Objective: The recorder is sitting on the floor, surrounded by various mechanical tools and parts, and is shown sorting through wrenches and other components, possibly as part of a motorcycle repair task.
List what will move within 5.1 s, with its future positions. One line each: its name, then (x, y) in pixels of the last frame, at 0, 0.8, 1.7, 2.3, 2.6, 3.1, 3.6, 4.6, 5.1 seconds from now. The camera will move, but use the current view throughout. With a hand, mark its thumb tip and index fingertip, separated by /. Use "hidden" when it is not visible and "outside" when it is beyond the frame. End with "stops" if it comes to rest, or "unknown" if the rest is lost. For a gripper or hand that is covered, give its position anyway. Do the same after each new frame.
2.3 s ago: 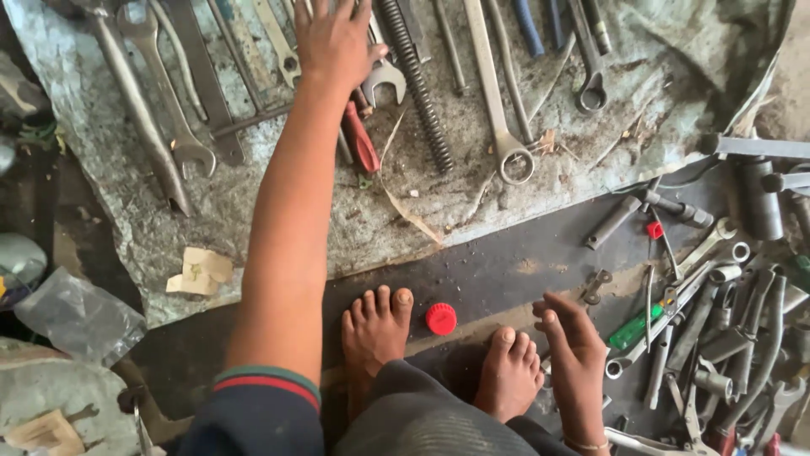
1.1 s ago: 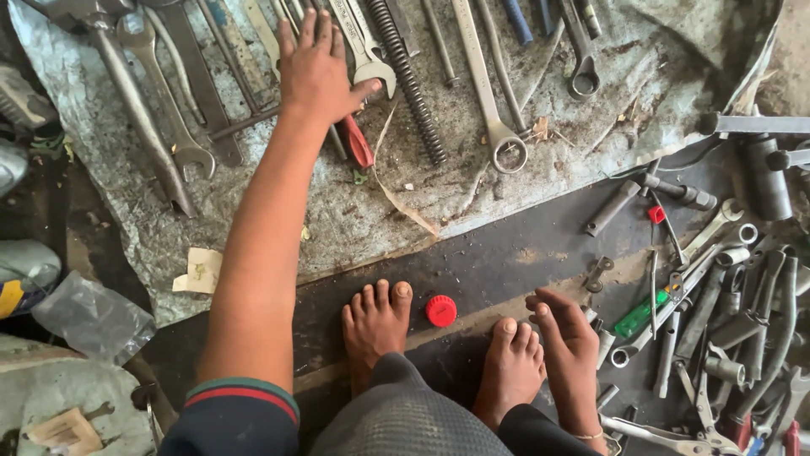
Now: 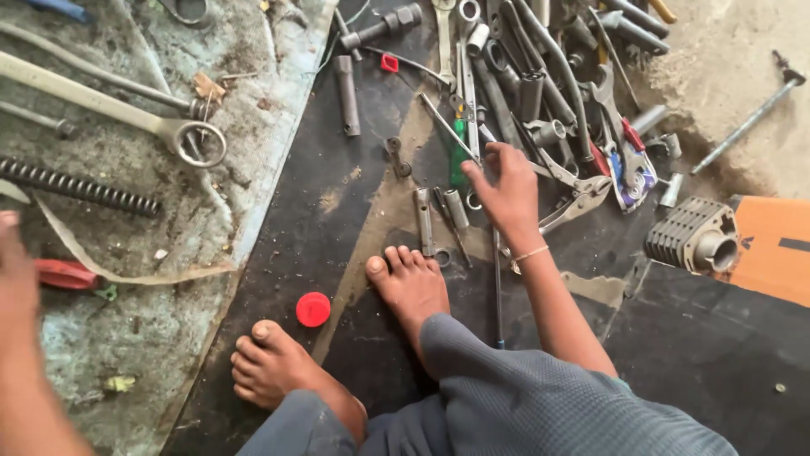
green-handled screwdriver: (458, 152) (446, 198) outside outside stops
long offset ring spanner: (470, 108) (452, 141) (351, 200) (174, 157) outside outside stops
long tubular box spanner: (510, 163) (510, 163) (510, 163) (510, 163) (510, 163) (510, 163) (510, 163) (353, 189) (26, 80)
right hand: (468, 165)/(488, 151) (453, 217)/(440, 215) (379, 258)/(380, 262) (252, 216)/(257, 203) (63, 124)/(57, 99) (189, 179)/(166, 154) (446, 214)/(446, 194) (374, 214)/(373, 204) (86, 132)/(71, 72)

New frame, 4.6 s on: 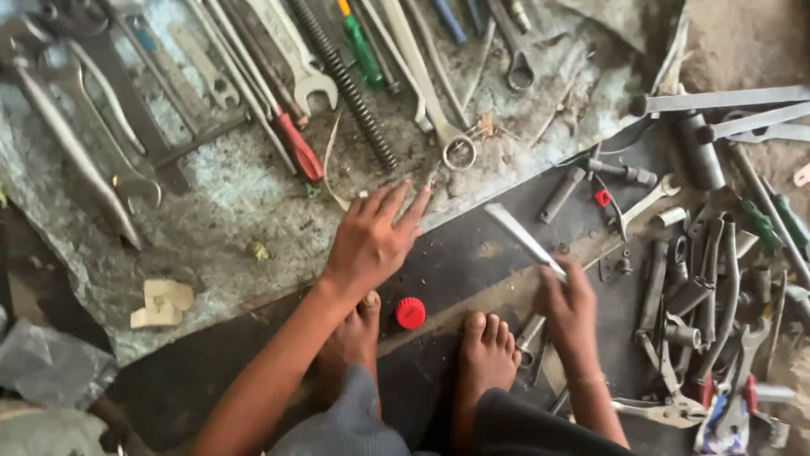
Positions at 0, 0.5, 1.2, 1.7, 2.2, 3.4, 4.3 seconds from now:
long tubular box spanner: (528, 242) (420, 53) (428, 62) stops
small combination spanner: (645, 203) (645, 203) (645, 203) (645, 203) (645, 203) (458, 41) hidden
left hand: (416, 227)/(423, 186) (354, 234)/(350, 189) (389, 233)/(390, 186) (401, 237)/(405, 193) (439, 252)/(448, 207) (372, 251)/(366, 200) (419, 242)/(424, 201)
right hand: (547, 268)/(546, 261) (440, 99)/(470, 68) (452, 127)/(447, 98) (521, 211)/(525, 184) (628, 217)/(632, 215) (479, 53)/(469, 59) (577, 334)/(590, 325)

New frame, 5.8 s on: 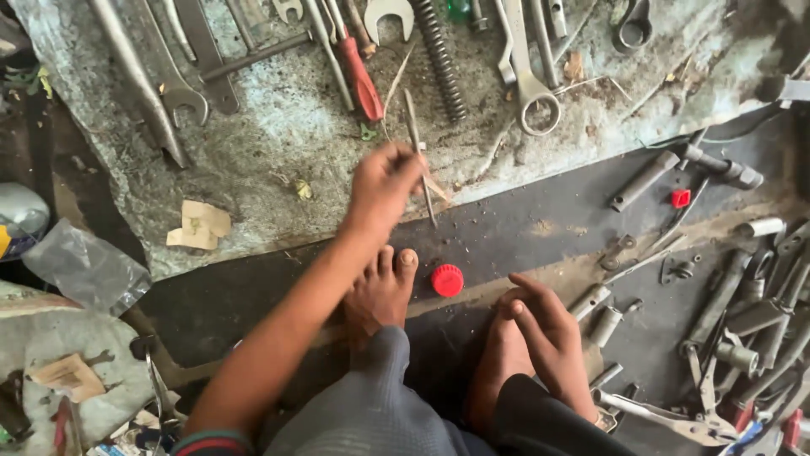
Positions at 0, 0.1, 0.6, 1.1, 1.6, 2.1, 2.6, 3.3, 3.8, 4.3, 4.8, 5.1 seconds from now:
thin metal rod: (419, 155) (402, 111) hidden hidden hidden hidden hidden hidden hidden hidden hidden hidden
short tubular box spanner: (587, 304) (587, 304) (587, 304) (587, 304) (614, 311) (491, 242) outside hidden hidden hidden hidden hidden
short steel socket: (604, 327) (604, 327) (604, 327) (584, 312) (562, 295) (536, 275) (535, 285) (439, 150) hidden hidden hidden hidden
left hand: (424, 161)/(423, 169) (407, 117)/(406, 126) (389, 60)/(371, 49) (436, 150)/(439, 132) (505, 220)/(505, 194) (492, 257)/(493, 247) outside (456, 158)/(451, 149) outside unknown
right hand: (515, 306)/(514, 278) (515, 305)/(515, 278) (530, 299)/(528, 276) (582, 294)/(652, 297) (583, 304)/(611, 303) (526, 279)/(527, 253) (518, 282)/(524, 262) (532, 268)/(545, 219) (542, 284)/(549, 246) (558, 302)/(564, 268) (566, 320)/(574, 288) (565, 322)/(569, 292)

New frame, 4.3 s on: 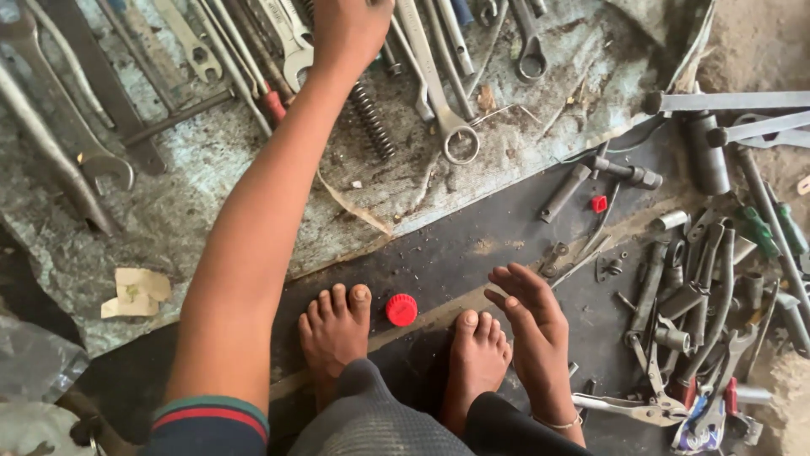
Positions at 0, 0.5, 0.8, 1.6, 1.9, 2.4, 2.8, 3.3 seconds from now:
blue T-handle wrench: hidden hidden hidden (592, 383) (592, 383) (634, 376) outside outside
silver locking pliers: (643, 409) (643, 409) (643, 409) (643, 409) (643, 409) (683, 391) (674, 411) outside
right hand: (512, 300)/(511, 267) (523, 316)/(524, 284) (522, 318)/(521, 289) (602, 395)/(639, 393) (601, 383)/(644, 383) (520, 328)/(525, 314) (571, 373)/(582, 370) outside

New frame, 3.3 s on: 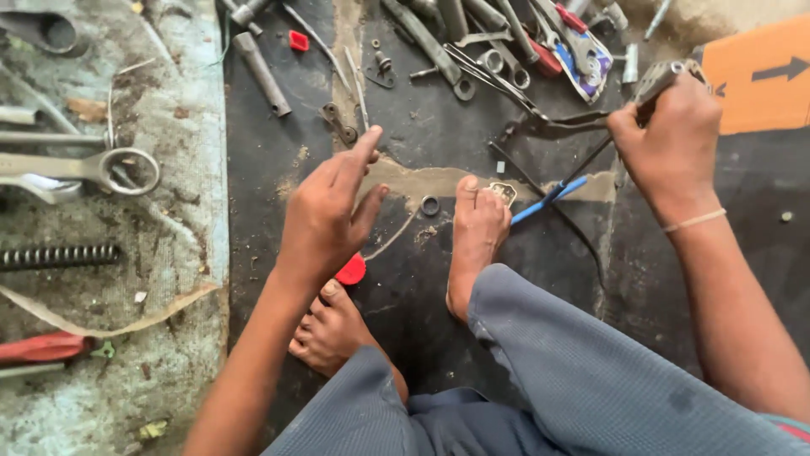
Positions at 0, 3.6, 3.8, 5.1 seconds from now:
blue T-handle wrench: (563, 186) outside stops
silver locking pliers: (656, 86) hidden (400, 126) (272, 67)
left hand: (384, 187)/(376, 128) (183, 334)/(147, 304) (172, 331)/(55, 298) (91, 301)/(145, 276)

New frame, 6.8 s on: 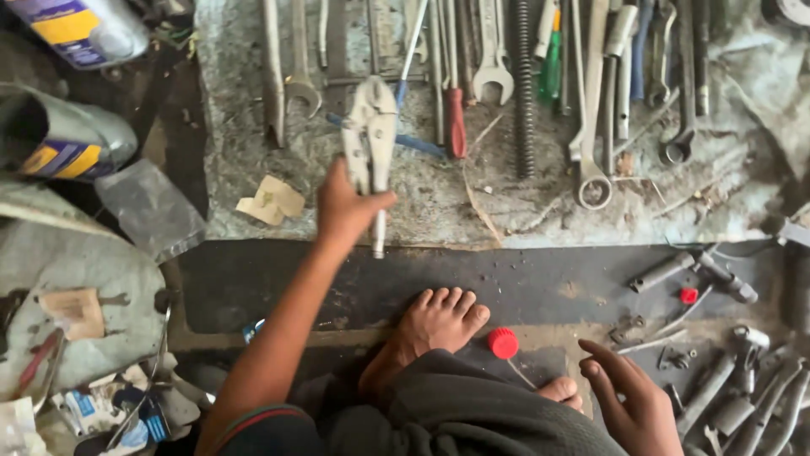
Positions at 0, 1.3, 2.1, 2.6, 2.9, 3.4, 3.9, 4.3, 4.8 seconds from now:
silver locking pliers: (375, 139) (218, 23) hidden hidden hidden (276, 16) stops
T-shaped flywheel puller: (726, 276) (726, 276) (726, 276) (726, 276) (690, 261) (621, 349) (493, 106) outside hidden
left hand: (393, 195)/(369, 168) (266, 85)/(230, 73) (347, 105)/(325, 85) (602, 267)/(636, 234) (627, 410)/(686, 390) (652, 370)/(685, 342) (491, 120)/(502, 129) (377, 7)/outside (382, 53)/(383, 37)
right hand: (590, 369)/(587, 343) (593, 383)/(594, 361) (624, 371)/(637, 351) (742, 365)/(768, 364) (733, 291)/(758, 275) (684, 378)/(688, 348) (650, 344)/(675, 314) (630, 340)/(648, 312) (654, 343)/(674, 319)

